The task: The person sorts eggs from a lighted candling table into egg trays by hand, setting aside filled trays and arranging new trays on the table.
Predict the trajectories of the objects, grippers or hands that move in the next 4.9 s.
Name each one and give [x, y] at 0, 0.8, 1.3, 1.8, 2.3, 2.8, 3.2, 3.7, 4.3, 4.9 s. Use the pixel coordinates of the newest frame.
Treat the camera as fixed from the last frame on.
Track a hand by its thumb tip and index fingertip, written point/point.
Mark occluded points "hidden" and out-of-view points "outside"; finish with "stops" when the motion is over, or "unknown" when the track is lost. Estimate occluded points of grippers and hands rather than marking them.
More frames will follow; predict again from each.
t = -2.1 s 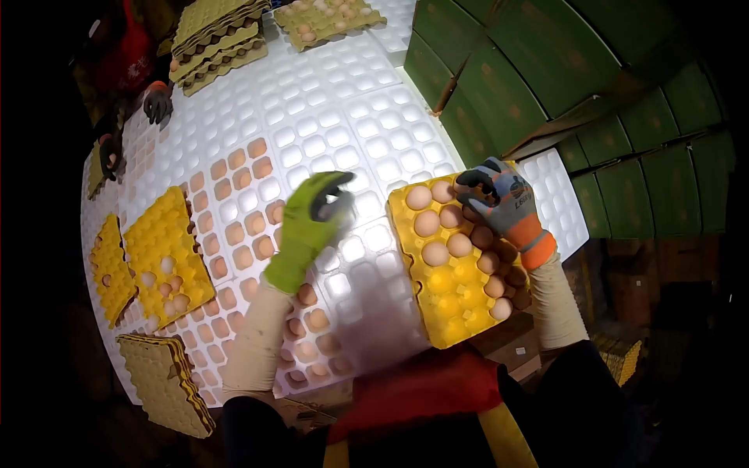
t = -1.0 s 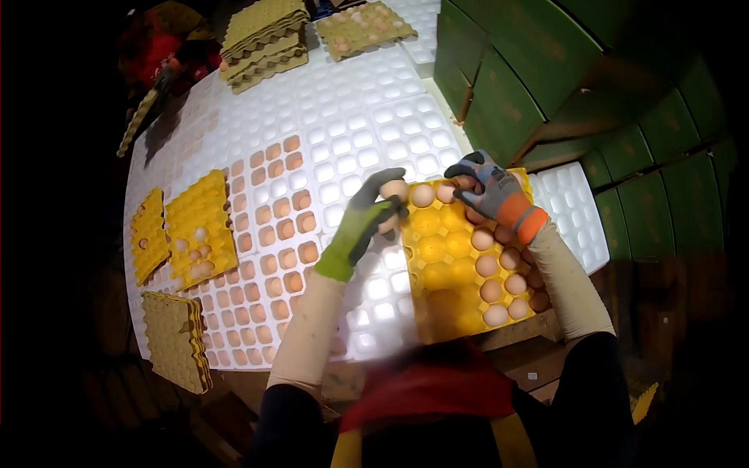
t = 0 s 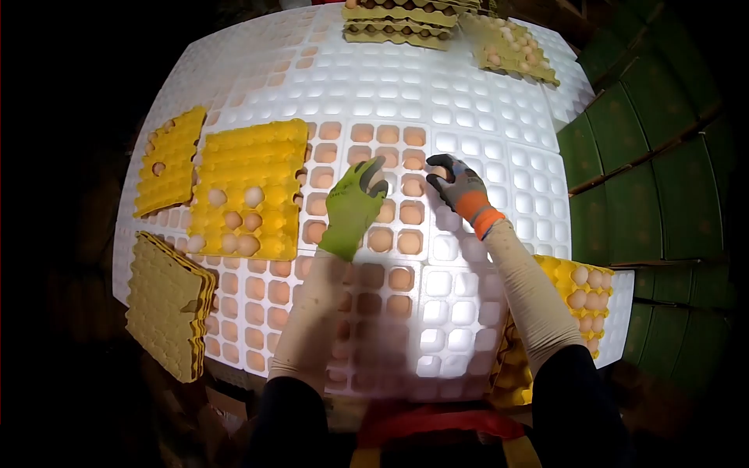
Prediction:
handful of brown eggs: [440, 175] [478, 148] [471, 146] stops
handful of brown eggs: hidden hidden [588, 364] [574, 376] [585, 381] [574, 366] [583, 352] [522, 154] [534, 163] [525, 170]
handful of brown eggs: hidden hidden [604, 358] [606, 377] [613, 375] [600, 343] [618, 324] [545, 156] [555, 170] [551, 172]
left hand: [381, 187]/[379, 163] [453, 147]/[461, 133] [544, 315]/[559, 301] [559, 395]/[566, 387] [575, 394]/[586, 375] [579, 373]/[582, 349] [577, 357]/[584, 338] [527, 162]/[519, 146] [556, 179]/[562, 164] [590, 307]/[603, 289]
right hand: [431, 179]/[434, 163] [482, 140]/[487, 124] [606, 348]/[612, 334] [598, 391]/[610, 374] [615, 380]/[613, 361] [590, 364]/[599, 346] [620, 337]/[623, 317] [544, 160]/[552, 152] [560, 163]/[559, 158] [601, 382]/[607, 368]

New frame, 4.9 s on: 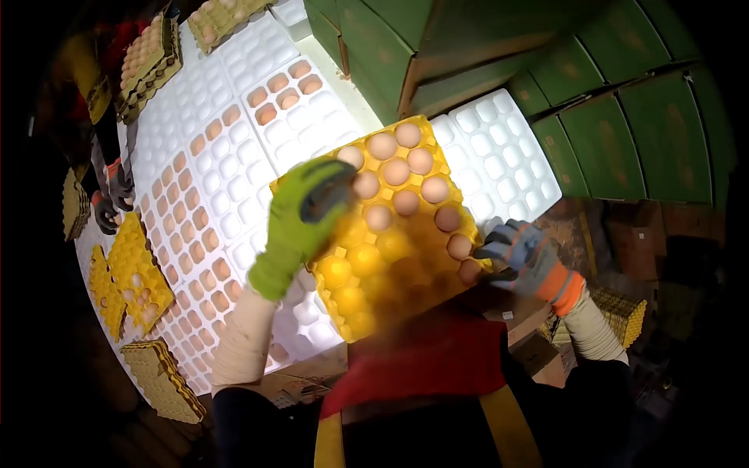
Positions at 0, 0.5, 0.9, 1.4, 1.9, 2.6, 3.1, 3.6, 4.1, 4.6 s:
handful of brown eggs: [447, 219] [450, 225] [375, 204] [348, 165] [193, 170] [218, 170] [228, 165] stops
handful of brown eggs: [466, 260] [500, 250] [499, 231] [406, 195] [242, 152] [227, 143] stops
handful of brown eggs: hidden hidden hidden hidden hidden hidden [324, 161] [349, 156] [382, 141] [409, 136]
handful of brown eggs: hidden hidden hidden hidden hidden hidden [366, 162] [454, 164] [475, 154] [477, 159]
left hand: [341, 199]/[342, 167] [446, 237]/[442, 218] [389, 231]/[381, 205] [367, 194]/[357, 179] [195, 178]/[180, 172] [205, 178]/[197, 164] [230, 176]/[228, 159] [351, 169]/[342, 147] [386, 151]/[380, 132] [413, 147]/[402, 131]
right hand: [483, 268]/[477, 246] [485, 267]/[482, 237] [505, 230]/[481, 210] [415, 209]/[408, 199] [240, 169]/[240, 143] [221, 148]/[221, 140] [356, 158]/[351, 143] [451, 189]/[451, 145] [469, 169]/[461, 135] [477, 174]/[476, 142]

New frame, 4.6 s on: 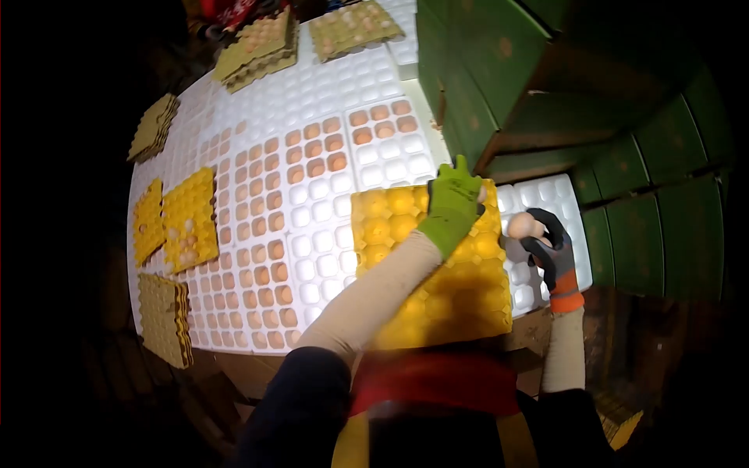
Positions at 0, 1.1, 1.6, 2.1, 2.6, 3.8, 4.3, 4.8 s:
yellow egg tray: [433, 267] [433, 267] [433, 267] [425, 262] [217, 264] [157, 315] [149, 327] [151, 330]
handful of brown eggs: [477, 194] [302, 208] [329, 207] [321, 210] stops
handful of brown eggs: [525, 228] [337, 173] [328, 185] stops
handful of brown eggs: hidden hidden hidden hidden hidden [369, 327] [395, 323] [400, 292]
left hand: [478, 205]/[473, 188] [293, 216]/[293, 204] [319, 212]/[318, 189] [366, 300]/[343, 272] [234, 346]/[222, 329] [159, 356]/[152, 346] [164, 319]/[155, 309] [365, 329]/[366, 308]
right hand: [522, 239]/[528, 213] [327, 180]/[334, 173] [335, 180]/[334, 171] [497, 263]/[507, 248] [279, 269]/[282, 249] [373, 335]/[372, 326] [399, 337]/[395, 318] [398, 306]/[400, 284]

